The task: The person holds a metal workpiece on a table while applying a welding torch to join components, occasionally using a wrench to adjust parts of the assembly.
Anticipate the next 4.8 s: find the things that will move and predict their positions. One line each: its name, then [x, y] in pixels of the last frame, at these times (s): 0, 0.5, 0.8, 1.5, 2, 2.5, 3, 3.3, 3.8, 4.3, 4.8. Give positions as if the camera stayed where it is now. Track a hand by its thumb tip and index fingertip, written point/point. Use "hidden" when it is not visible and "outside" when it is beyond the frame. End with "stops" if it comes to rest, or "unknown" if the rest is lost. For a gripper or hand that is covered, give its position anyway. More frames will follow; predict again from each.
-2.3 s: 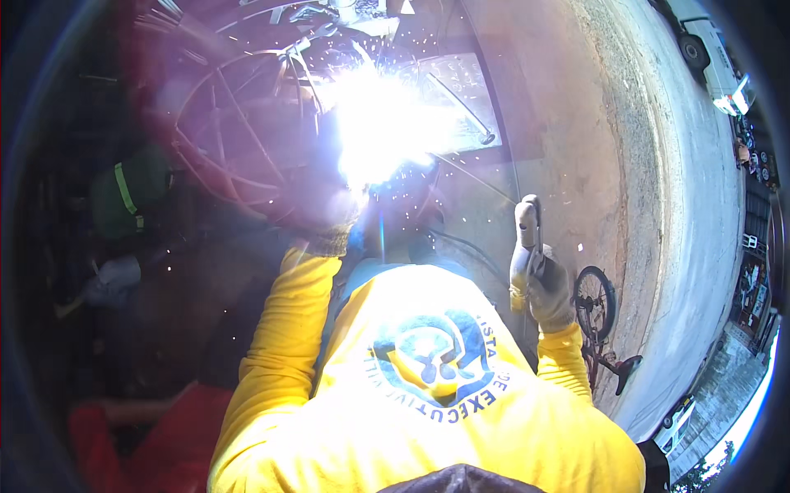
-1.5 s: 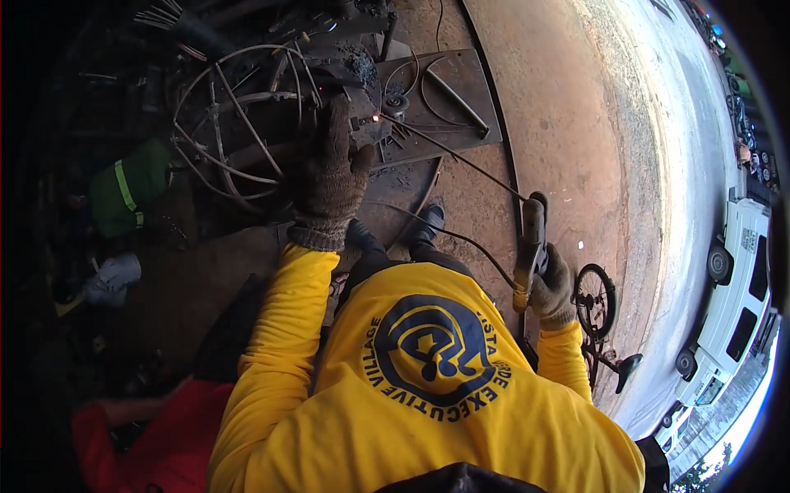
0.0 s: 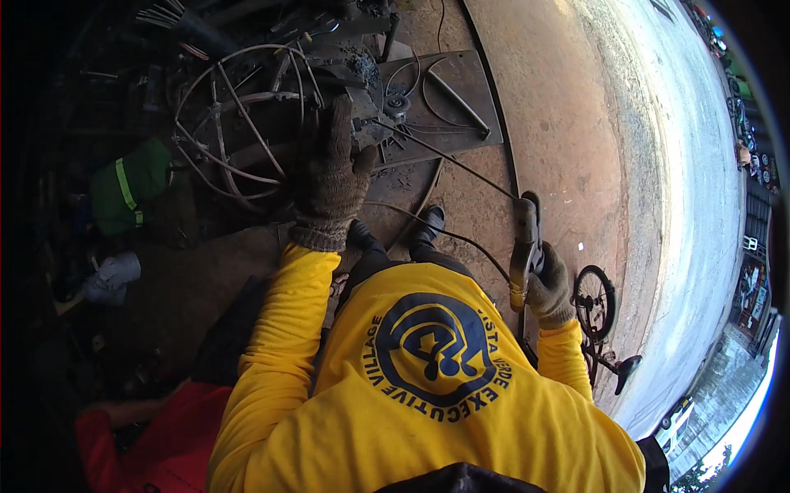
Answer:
left hand: [368, 149]/[347, 99] [370, 149]/[346, 101] [370, 149]/[346, 100] [370, 149]/[346, 101] [373, 147]/[347, 104] [376, 143]/[348, 99] [368, 147]/[345, 99] [368, 147]/[345, 99] [370, 149]/[347, 99] [334, 156]/[330, 131] [371, 150]/[346, 98]

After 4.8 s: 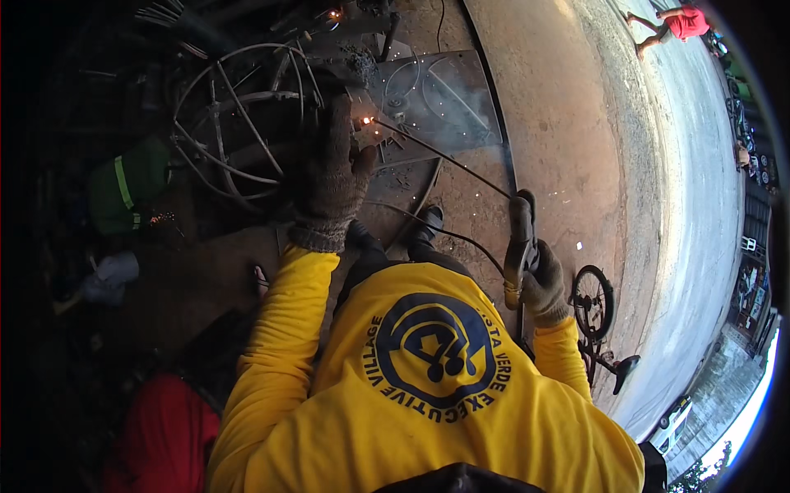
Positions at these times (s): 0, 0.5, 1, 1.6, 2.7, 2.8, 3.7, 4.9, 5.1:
left hand: [371, 151]/[347, 99] [371, 149]/[346, 100] [369, 153]/[348, 105] [368, 149]/[343, 102] [371, 147]/[346, 100] [372, 147]/[347, 99] [368, 147]/[345, 100] [378, 137]/[355, 89] [378, 137]/[356, 89]

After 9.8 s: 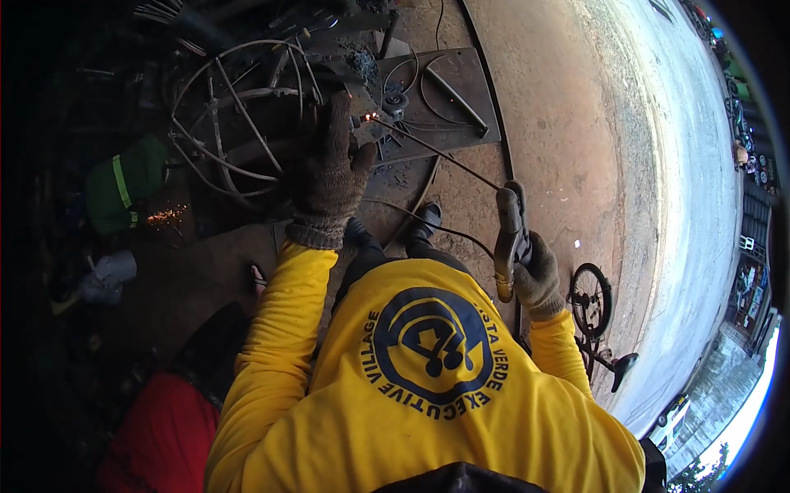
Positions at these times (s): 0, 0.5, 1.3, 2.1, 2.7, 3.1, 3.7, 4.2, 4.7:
welding electrode holder with rod: [510, 228] [509, 227] [513, 228] [514, 227] [528, 225] [532, 222] [535, 219] [534, 209] [532, 206]
round metal disc with bolt: [357, 118] [357, 118] [355, 118] hidden hidden [356, 117] [355, 120] [357, 87] [331, 91]
left hand: [369, 145]/[346, 96] [372, 145]/[347, 96] [370, 145]/[345, 97] [362, 149]/[341, 98] [369, 140]/[344, 99] [370, 141]/[350, 96] [370, 137]/[341, 94] [375, 124]/[340, 51] [349, 124]/[300, 56]
right hand: [506, 265]/[512, 233] [504, 264]/[511, 232] [508, 264]/[515, 233] [511, 258]/[510, 243] [522, 258]/[521, 233] [518, 255]/[523, 233] [520, 250]/[527, 227] [522, 238]/[527, 215] [521, 233]/[526, 211]

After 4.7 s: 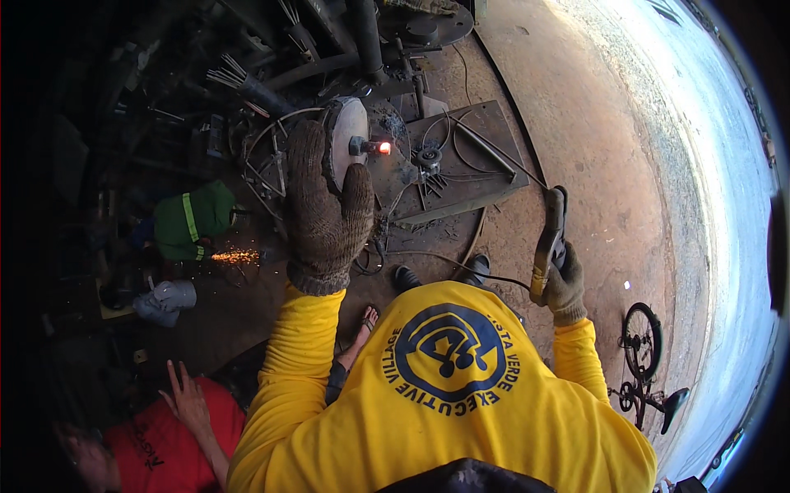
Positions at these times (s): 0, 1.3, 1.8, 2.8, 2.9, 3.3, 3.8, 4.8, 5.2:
welding electrode holder with rod: [551, 234] [552, 212] [554, 159] outside hidden hidden hidden hidden hidden
round metal disc with bolt: [348, 142] [320, 178] [305, 200] [333, 219] [348, 209] [370, 195] [367, 193] [357, 214] [367, 203]
left hand: [362, 162]/[327, 121] [332, 201]/[301, 163] [321, 215]/[283, 172] [336, 232]/[315, 204] [353, 219]/[331, 193] [379, 198]/[346, 182] [374, 201]/[346, 180] [365, 222]/[331, 201] [376, 211]/[349, 186]
right hand: [542, 260]/[547, 241] [541, 244]/[544, 224] [561, 183]/[549, 169] outside outside outside outside [363, 103]/[360, 98] [371, 86]/[366, 82]

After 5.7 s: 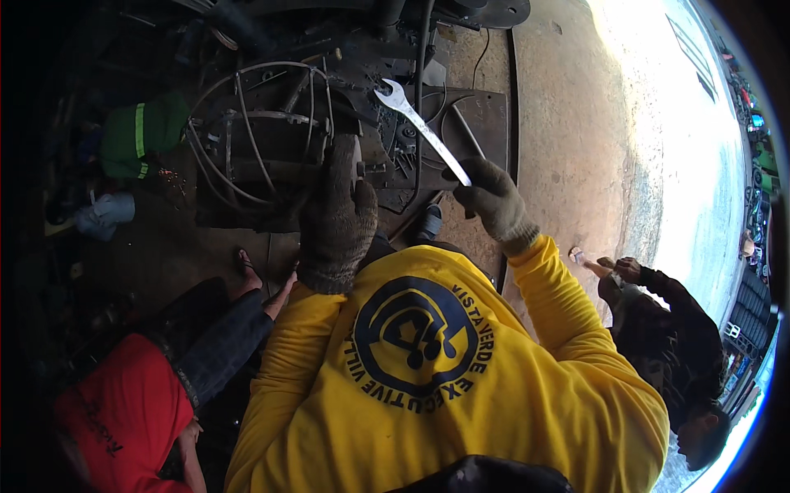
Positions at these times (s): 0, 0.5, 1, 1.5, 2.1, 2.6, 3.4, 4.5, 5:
round metal disc with bolt: [358, 163] [371, 160] [375, 172] [370, 173] [368, 175] [371, 174] [361, 174] stops
silver open-end wrench: [425, 131] [433, 171] [419, 180] [426, 187] [405, 185] [411, 186] [408, 190] [419, 185] [404, 185]
left hand: [363, 182]/[349, 140] [372, 181]/[362, 137] [389, 186]/[363, 140] [389, 183]/[360, 144] [386, 188]/[355, 146] [385, 186]/[357, 144] [382, 192]/[344, 149] [388, 191]/[355, 148] [388, 191]/[355, 149]
right hand: [456, 191]/[451, 179] [441, 234]/[437, 225] [431, 239]/[427, 218] [430, 239]/[428, 225] [427, 240]/[426, 224] [427, 241]/[428, 225] [426, 242]/[427, 227] [434, 244]/[429, 223] [432, 245]/[427, 221]

